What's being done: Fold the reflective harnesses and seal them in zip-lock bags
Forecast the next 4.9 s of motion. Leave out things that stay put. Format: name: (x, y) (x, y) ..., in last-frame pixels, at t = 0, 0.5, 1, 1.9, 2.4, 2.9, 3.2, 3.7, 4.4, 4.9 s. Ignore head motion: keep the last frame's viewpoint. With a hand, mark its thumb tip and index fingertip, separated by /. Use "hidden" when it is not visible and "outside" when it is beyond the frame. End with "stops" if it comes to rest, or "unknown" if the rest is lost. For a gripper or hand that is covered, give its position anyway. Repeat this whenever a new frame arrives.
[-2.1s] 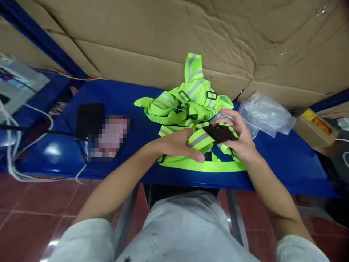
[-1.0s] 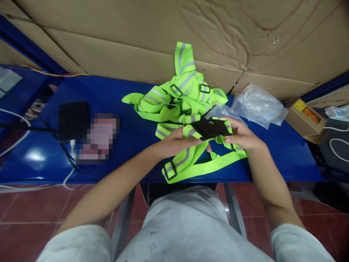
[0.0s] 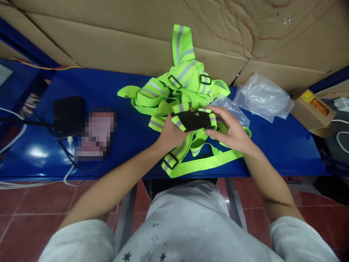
neon green reflective harness: (195, 138) (200, 136) (259, 88) (217, 82) (220, 92) (248, 73) (259, 68) (243, 76) (232, 91) (225, 103)
left hand: (205, 127)/(195, 118) (213, 133)/(203, 119) (272, 72)/(259, 46) (241, 65)/(237, 22) (241, 65)/(230, 51) (243, 78)/(254, 51) (269, 65)/(258, 86) (254, 76)/(243, 70) (245, 100)/(243, 79) (246, 104)/(248, 84)
right hand: (206, 135)/(204, 109) (218, 126)/(222, 119) unknown

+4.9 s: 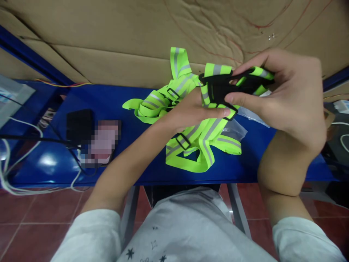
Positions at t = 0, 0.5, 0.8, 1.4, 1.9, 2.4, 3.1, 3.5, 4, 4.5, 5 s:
neon green reflective harness: (215, 113) (208, 107) (208, 99) (213, 99) (217, 94) (215, 95) (219, 90) (203, 106) (212, 100) (211, 94) (208, 85)
left hand: (233, 113)/(235, 95) (234, 69)/(245, 86) (230, 80)/(235, 84) (237, 103)/(240, 98) unknown
right hand: (226, 96)/(230, 71) (230, 82)/(212, 66) (256, 67)/(263, 3) (229, 55)/(227, 75) (245, 46)/(235, 59) (235, 63)/(230, 67) unknown

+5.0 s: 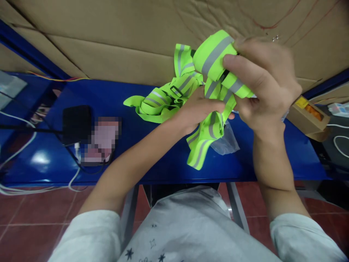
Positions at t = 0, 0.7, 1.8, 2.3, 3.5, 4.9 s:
neon green reflective harness: (218, 84) (231, 78) (234, 70) (231, 68) (213, 90) (223, 104)
left hand: (229, 111)/(236, 102) (227, 73)/(250, 88) (233, 100)/(233, 90) (226, 83)/(241, 89) (230, 79)/(233, 71) (239, 109)/(236, 104)
right hand: (228, 92)/(227, 57) (250, 86)/(240, 65) (246, 90)/(246, 46) (240, 79)/(231, 57) (232, 104)/(217, 86) (221, 76)/(232, 86)

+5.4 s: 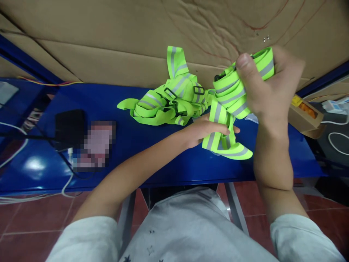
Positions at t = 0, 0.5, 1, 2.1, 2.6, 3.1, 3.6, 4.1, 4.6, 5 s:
neon green reflective harness: (232, 98) (227, 99) (202, 91) (198, 78) (204, 89) (210, 87) (185, 109) (188, 121) (191, 127) (190, 128)
left hand: (233, 134)/(238, 128) (239, 122)/(237, 120) unknown
right hand: (239, 52)/(257, 79) (219, 82)/(234, 74) (200, 110)/(194, 70) (207, 107)/(192, 102) (216, 82)/(203, 49) (224, 74)/(208, 72) (192, 97)/(180, 86) (203, 114)/(182, 107) (197, 112)/(190, 115) (196, 108)/(193, 117)

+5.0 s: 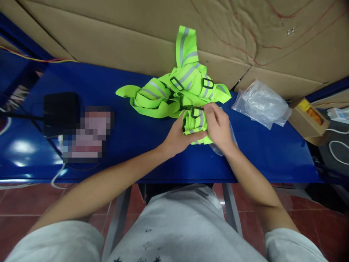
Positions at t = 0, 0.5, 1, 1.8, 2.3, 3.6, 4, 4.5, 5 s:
neon green reflective harness: (196, 124) (180, 106) (189, 117) (185, 110) (190, 117) (190, 106) (195, 111) (198, 118) (196, 118)
clear zip-lock bag: (221, 146) (218, 132) (221, 125) (212, 127) (224, 122) (209, 102) (211, 102) (215, 103) (212, 108)
left hand: (209, 134)/(199, 114) (190, 112)/(184, 98) (197, 124)/(193, 110) (189, 110)/(189, 104) (197, 125)/(190, 105) (195, 117)/(178, 98) (196, 124)/(188, 99) (198, 128)/(202, 114) (198, 127)/(195, 103)
right hand: (207, 103)/(200, 113) (220, 122)/(216, 113) (213, 115)/(205, 108) (214, 111)/(210, 107) (214, 113)/(209, 109) (193, 122)/(197, 124) (203, 116)/(203, 119) (207, 113)/(206, 118) (196, 116)/(203, 120)

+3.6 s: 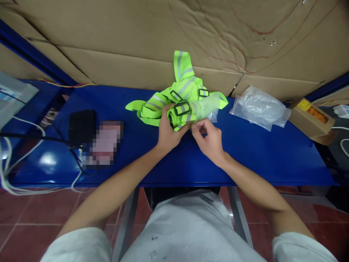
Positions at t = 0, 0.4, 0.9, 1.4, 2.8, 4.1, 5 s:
neon green reflective harness: (188, 114) (193, 118) (196, 124) (194, 124) (202, 124) (195, 131) (195, 135)
clear zip-lock bag: (205, 109) (206, 110) (210, 110) (208, 114) (204, 121) (196, 131) (195, 135)
left hand: (193, 123)/(177, 108) (195, 130)/(186, 108) (197, 133)/(200, 121) (197, 132)/(193, 111) (196, 130)/(199, 119) (200, 146)/(197, 115) (201, 145)/(201, 120)
right hand: (192, 127)/(196, 130) (199, 122)/(200, 125) (203, 119)/(204, 124) (193, 122)/(200, 125) (191, 127)/(208, 112) (198, 128)/(194, 119) (191, 136)/(191, 116)

